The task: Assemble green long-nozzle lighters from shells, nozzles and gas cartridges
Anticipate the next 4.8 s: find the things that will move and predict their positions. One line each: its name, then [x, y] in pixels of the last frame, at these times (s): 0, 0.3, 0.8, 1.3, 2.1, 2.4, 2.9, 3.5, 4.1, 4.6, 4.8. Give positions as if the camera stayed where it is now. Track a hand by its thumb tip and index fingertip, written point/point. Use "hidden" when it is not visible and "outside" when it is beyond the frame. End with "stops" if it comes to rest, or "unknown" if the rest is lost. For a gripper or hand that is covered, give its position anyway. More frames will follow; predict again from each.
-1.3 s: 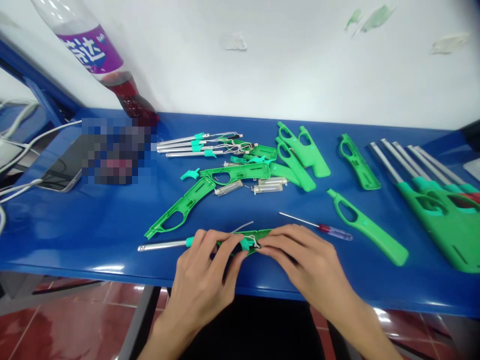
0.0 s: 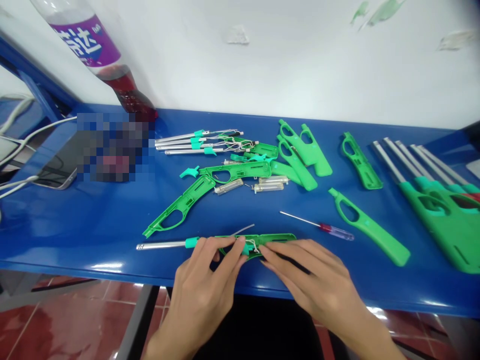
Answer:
left hand: [235, 255]/[245, 240] [236, 255]/[246, 240] [217, 256]/[247, 245] [244, 248]/[247, 251] [211, 256]/[238, 244] [206, 250]/[219, 241] [210, 251]/[219, 247] [215, 246]/[230, 240] [212, 247]/[234, 243] [209, 249]/[241, 238] [210, 248]/[242, 239]
right hand: [278, 259]/[262, 253] [269, 260]/[262, 257] [276, 259]/[270, 239] [275, 262]/[269, 241] stops

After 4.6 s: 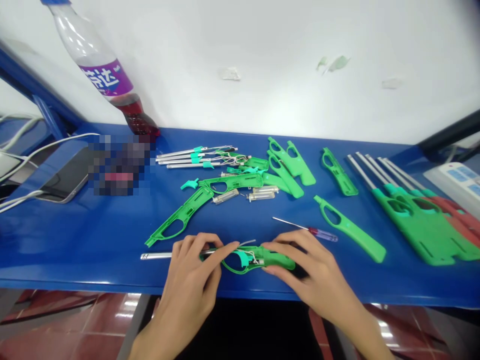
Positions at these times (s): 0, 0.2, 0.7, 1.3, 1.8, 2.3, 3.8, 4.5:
clear gas cartridge: [262, 196] [262, 196] [260, 197] [312, 207] [296, 219] [296, 220] [273, 241] [272, 242]
left hand: [209, 255]/[239, 243] [210, 255]/[240, 244] [213, 254]/[232, 240] [223, 218]/[232, 211] [250, 206]/[247, 191] [248, 197]/[245, 184] [255, 231]/[264, 236] [252, 232]/[260, 239]
right hand: [268, 263]/[264, 247] [268, 265]/[264, 247] [265, 206]/[259, 194] [309, 210]/[304, 203] [297, 221]/[292, 215] [297, 222]/[292, 215] [275, 243]/[266, 234] [274, 245]/[263, 235]

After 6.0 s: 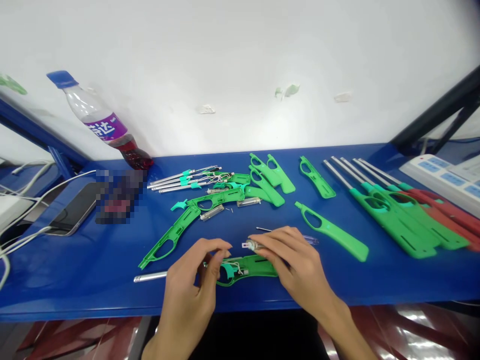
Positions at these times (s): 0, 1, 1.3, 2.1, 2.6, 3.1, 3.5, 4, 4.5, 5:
clear gas cartridge: [258, 246] [256, 259] [255, 258] [256, 258] [255, 258] [254, 258] [252, 257] [252, 262] stops
left hand: [223, 251]/[231, 250] [226, 262]/[240, 254] [226, 264]/[239, 256] [225, 265]/[241, 259] [226, 265]/[240, 259] [228, 260]/[238, 254] [228, 260]/[237, 258] [227, 263]/[237, 262] [224, 266]/[238, 264] [226, 266]/[239, 264]
right hand: [260, 247]/[249, 239] [261, 257]/[253, 261] [261, 258]/[251, 259] [260, 257]/[250, 257] [258, 259]/[247, 255] [258, 260]/[247, 253] [262, 260]/[245, 250] [261, 264]/[245, 252] [259, 267]/[246, 256] [258, 268]/[246, 255]

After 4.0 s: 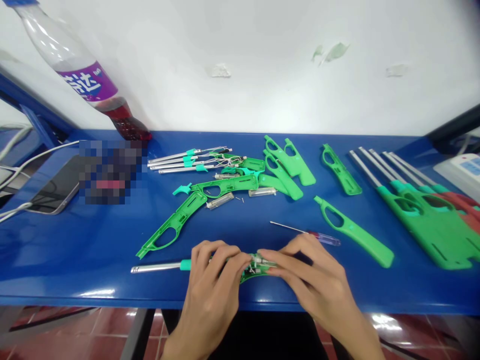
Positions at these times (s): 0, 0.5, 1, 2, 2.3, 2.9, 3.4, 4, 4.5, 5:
left hand: [237, 259]/[249, 260] [233, 262]/[251, 263] [235, 263]/[252, 263] [240, 259]/[251, 259] [240, 260]/[251, 261] [240, 260]/[251, 258] [246, 263]/[254, 261] [242, 260]/[252, 261] [242, 261]/[253, 261] [231, 271]/[244, 255]
right hand: [276, 264]/[260, 251] [274, 267]/[261, 254] [274, 269]/[261, 254] [274, 265]/[263, 254] [274, 268]/[261, 254] [272, 261]/[264, 250] [274, 258]/[269, 257] stops

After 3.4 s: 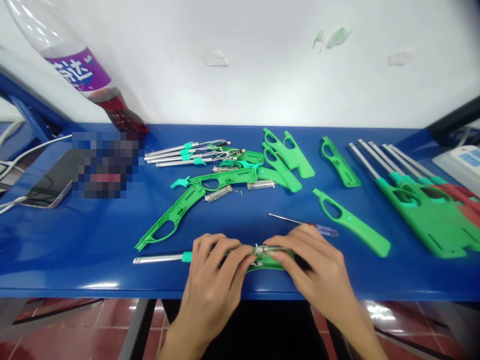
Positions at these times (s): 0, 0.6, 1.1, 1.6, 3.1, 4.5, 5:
left hand: [244, 254]/[252, 252] [240, 251]/[250, 252] [240, 252]/[251, 252] [230, 261]/[242, 246] [217, 263]/[236, 251] [229, 270]/[255, 258] [237, 270]/[256, 258]
right hand: [272, 249]/[268, 248] [272, 250]/[267, 249] [272, 252]/[266, 247] [272, 253]/[267, 246] [278, 255]/[266, 246] [324, 245]/[311, 225] [370, 240]/[363, 222]

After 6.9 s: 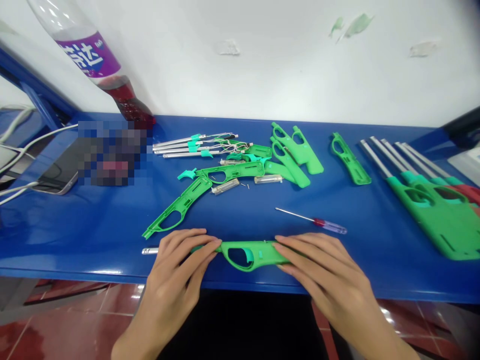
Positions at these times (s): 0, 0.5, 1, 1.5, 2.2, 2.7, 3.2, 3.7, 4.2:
green lighter body with metal nozzle: [249, 256] [249, 255] [248, 253] [251, 246] stops
left hand: [208, 250]/[223, 244] [206, 249]/[222, 242] [206, 249]/[224, 243] [209, 244]/[226, 236] [210, 247]/[226, 238] [211, 246]/[228, 237] [214, 248]/[229, 235] [216, 248]/[229, 234] [200, 247]/[211, 226]
right hand: [291, 262]/[275, 249] [288, 263]/[273, 249] [288, 261]/[270, 244] [289, 250]/[273, 235] [290, 251]/[273, 238] [285, 253]/[275, 240] stops

